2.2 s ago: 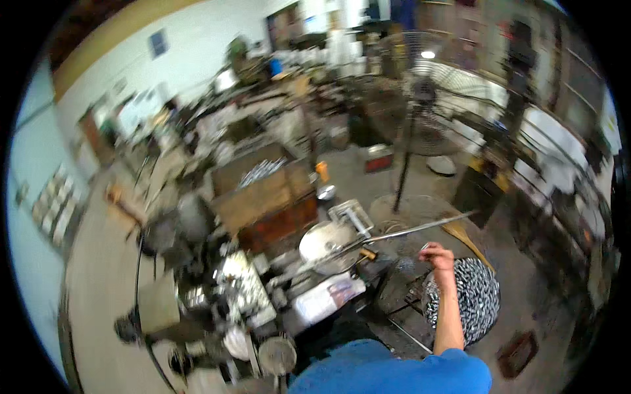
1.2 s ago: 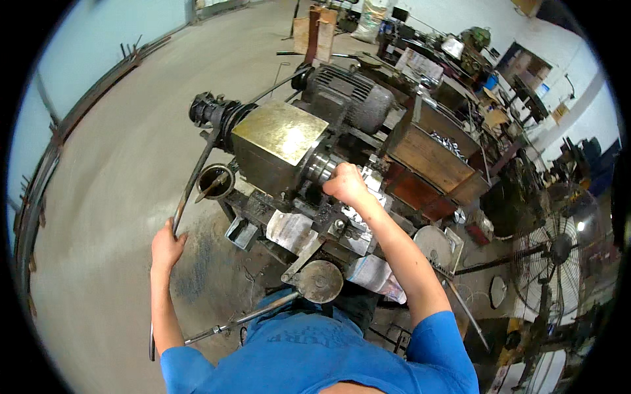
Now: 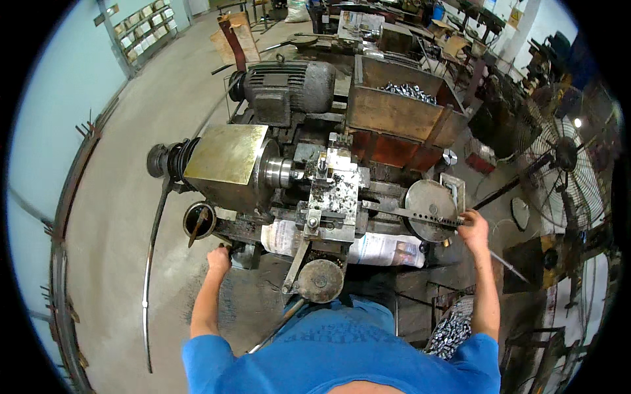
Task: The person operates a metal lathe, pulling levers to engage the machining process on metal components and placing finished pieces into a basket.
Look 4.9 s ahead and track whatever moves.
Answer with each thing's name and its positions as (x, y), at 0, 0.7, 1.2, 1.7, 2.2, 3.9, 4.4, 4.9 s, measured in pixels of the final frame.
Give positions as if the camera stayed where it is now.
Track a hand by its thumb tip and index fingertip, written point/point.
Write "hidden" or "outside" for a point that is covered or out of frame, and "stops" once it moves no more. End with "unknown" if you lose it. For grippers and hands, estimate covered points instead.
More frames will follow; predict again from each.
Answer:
long curved clamp lever: (150, 264) (150, 264) (150, 264) (150, 264) (150, 264) (161, 251) (162, 259) (171, 258)
straight steel feed lever: (498, 258) (452, 308) (469, 291) (493, 251) (492, 256) stops
small black switch handle: (226, 247) (228, 254) (230, 255) (235, 253) stops
lathe tool carriage: (333, 195) (324, 196) (317, 197) (321, 203) (335, 197) stops
small metal sleeve: hidden hidden hidden hidden hidden hidden (451, 309) (461, 258)
left hand: (225, 258)/(224, 255) (222, 280)/(218, 276) (234, 260)/(227, 251) (237, 263)/(228, 258) (184, 242)/(183, 234) (169, 248)/(170, 251) (171, 248)/(171, 252) (179, 254)/(179, 257)
right hand: (462, 229)/(464, 216) (442, 308)/(454, 300) (464, 289)/(471, 286) (478, 250)/(489, 238) (347, 200)/(343, 177) (454, 308)/(458, 309) (448, 313)/(453, 310) (453, 280)/(457, 263)

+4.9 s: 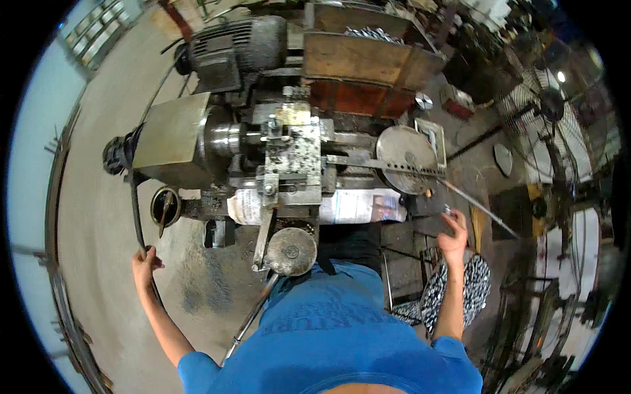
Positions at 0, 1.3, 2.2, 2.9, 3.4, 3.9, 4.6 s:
long curved clamp lever: (144, 254) (130, 267) stops
straight steel feed lever: (480, 207) (480, 207) (483, 209) (441, 258) (445, 252) (481, 200) (479, 212)
lathe tool carriage: (294, 163) (294, 163) (294, 163) (288, 157) (281, 158) (287, 160) (296, 160)
small metal sleeve: (447, 210) (257, 132) (254, 139) stops
left hand: (152, 247)/(153, 250) (135, 276)/(132, 276) (201, 240)/(202, 232) (205, 267)/(202, 266) (209, 238)/(201, 230) (214, 241)/(208, 241) (125, 237)/(122, 234)
right hand: (440, 234)/(443, 216) (253, 154)/(254, 144) (449, 194)/(451, 181) (436, 262)/(445, 255) (440, 254)/(448, 250) (469, 198)/(478, 188) (280, 157)/(273, 137)

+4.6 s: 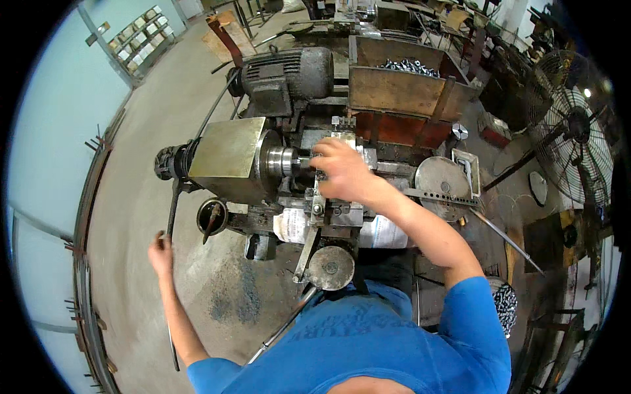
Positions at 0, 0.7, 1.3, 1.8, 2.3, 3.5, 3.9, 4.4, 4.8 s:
long curved clamp lever: (169, 268) (187, 260) (176, 241) (174, 243) (189, 262) (193, 280) (193, 278) (158, 259) (168, 268)
small metal sleeve: (305, 162) (350, 131) hidden hidden hidden hidden hidden hidden hidden
small metal sleeve: hidden hidden hidden hidden (477, 296) (306, 154) (300, 153) (304, 161) (304, 161)
left hand: (169, 238)/(166, 235) (198, 256)/(197, 256) (186, 252)/(186, 252) (182, 251)/(182, 250) (196, 255)/(197, 258) (206, 280)/(194, 275) (201, 280)/(192, 277) (168, 261)/(162, 255) (248, 253)/(246, 247)
right hand: (328, 181)/(322, 163) (353, 146)/(352, 136) (513, 243)/(521, 232) (471, 305)/(476, 302) (475, 297)/(481, 298) (315, 175)/(314, 166) (298, 167)/(306, 162) (306, 172)/(307, 165) (449, 203)/(450, 192)

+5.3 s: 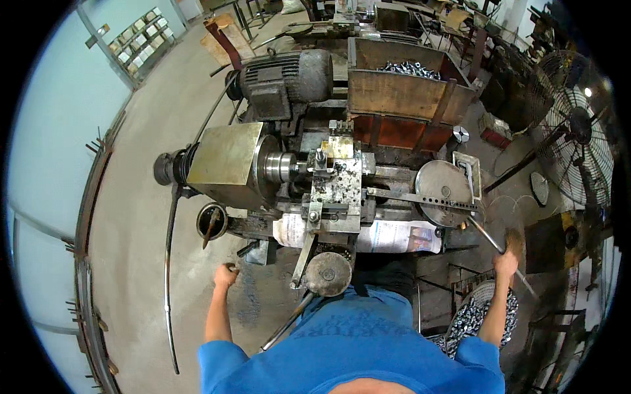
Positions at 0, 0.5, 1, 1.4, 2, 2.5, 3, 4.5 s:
long curved clamp lever: (167, 274) (167, 274) (167, 274) (167, 274) (167, 274) (187, 267) (186, 261) (206, 274)
straight steel feed lever: (503, 254) (469, 290) (500, 257) (510, 238) stops
left hand: (237, 272)/(234, 267) (239, 262)/(235, 258) (257, 254)/(248, 254) (255, 258)/(248, 255) (165, 256)/(161, 259) (198, 271)/(192, 274) (190, 262)/(191, 262) (288, 217)/(295, 208)
right hand: (498, 260)/(504, 257) (460, 300)/(469, 296) (499, 259)/(504, 255) (493, 239)/(506, 224) (304, 188)/(303, 179) (317, 173)/(323, 166) (446, 152)/(449, 126) (425, 264)/(419, 250)

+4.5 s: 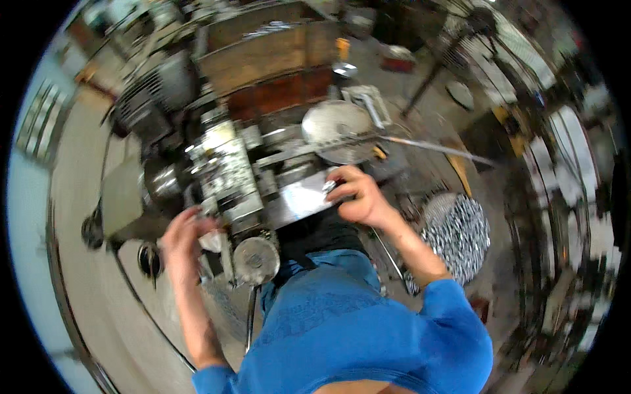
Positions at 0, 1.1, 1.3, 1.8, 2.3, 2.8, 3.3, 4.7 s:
long curved clamp lever: (148, 313) (153, 327) (163, 326) (132, 327) (144, 330) stops
straight steel feed lever: (439, 149) (439, 149) (439, 149) (439, 149) (439, 149) (439, 150) (420, 216) (441, 149)
lathe tool carriage: (230, 175) (230, 175) (230, 175) (230, 175) (230, 175) (245, 172) (232, 177) (228, 173)
round feed disc with link bar: (338, 131) (338, 131) (338, 131) (338, 131) (338, 131) (352, 133) (349, 133) (338, 129)
small metal sleeve: (329, 186) (195, 165) (196, 166) (184, 170) (193, 171) stops
left hand: (187, 226)/(194, 214) (151, 315)/(139, 311) (175, 331)/(166, 332) (137, 338)/(135, 336) (206, 281)/(200, 278) (197, 281)/(187, 277) (205, 300)/(200, 298) (175, 285)/(172, 283)
right hand: (348, 210)/(335, 198) (204, 182)/(202, 172) (203, 183)/(202, 175) (183, 183)/(185, 175) (285, 146)/(279, 136) (436, 157)/(439, 145) (413, 222)/(422, 212) (288, 159)/(277, 135)

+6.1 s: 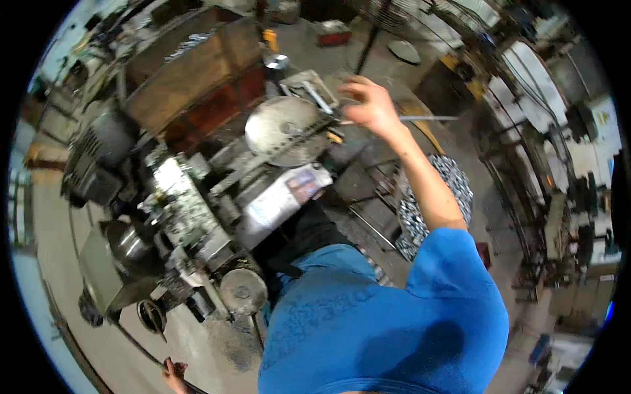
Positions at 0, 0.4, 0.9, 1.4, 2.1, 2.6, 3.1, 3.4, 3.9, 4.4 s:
long curved clamp lever: (160, 362) (149, 358) (149, 357) (183, 392) (183, 392) (159, 385) (168, 381) stops
straight steel feed lever: (402, 118) (402, 118) (402, 118) (402, 118) (402, 118) (402, 118) (402, 118) (405, 130) (401, 197) (406, 184)
round feed disc with link bar: (286, 131) (286, 131) (286, 131) (286, 131) (286, 131) (286, 131) (286, 131) (306, 133) stops
small metal sleeve: hidden hidden (401, 179) (221, 254) (163, 206) (161, 208) (164, 216) stops
left hand: (165, 356)/(168, 357) (158, 353)/(161, 354) (164, 354)/(155, 349) (207, 278)/(225, 276) (172, 380)/(164, 378) (164, 391)/(164, 391) (208, 312)/(198, 308) (197, 318)/(191, 314) (209, 336)/(203, 334) (202, 313)/(193, 310)
right hand: (351, 113)/(344, 93) (412, 202)/(417, 201) (399, 185)/(395, 183) (239, 290)/(217, 285) (171, 228)/(167, 218) (160, 231)/(160, 224) (256, 179)/(250, 167) (382, 133)/(379, 116) (398, 207)/(405, 195) (401, 188)/(408, 176)

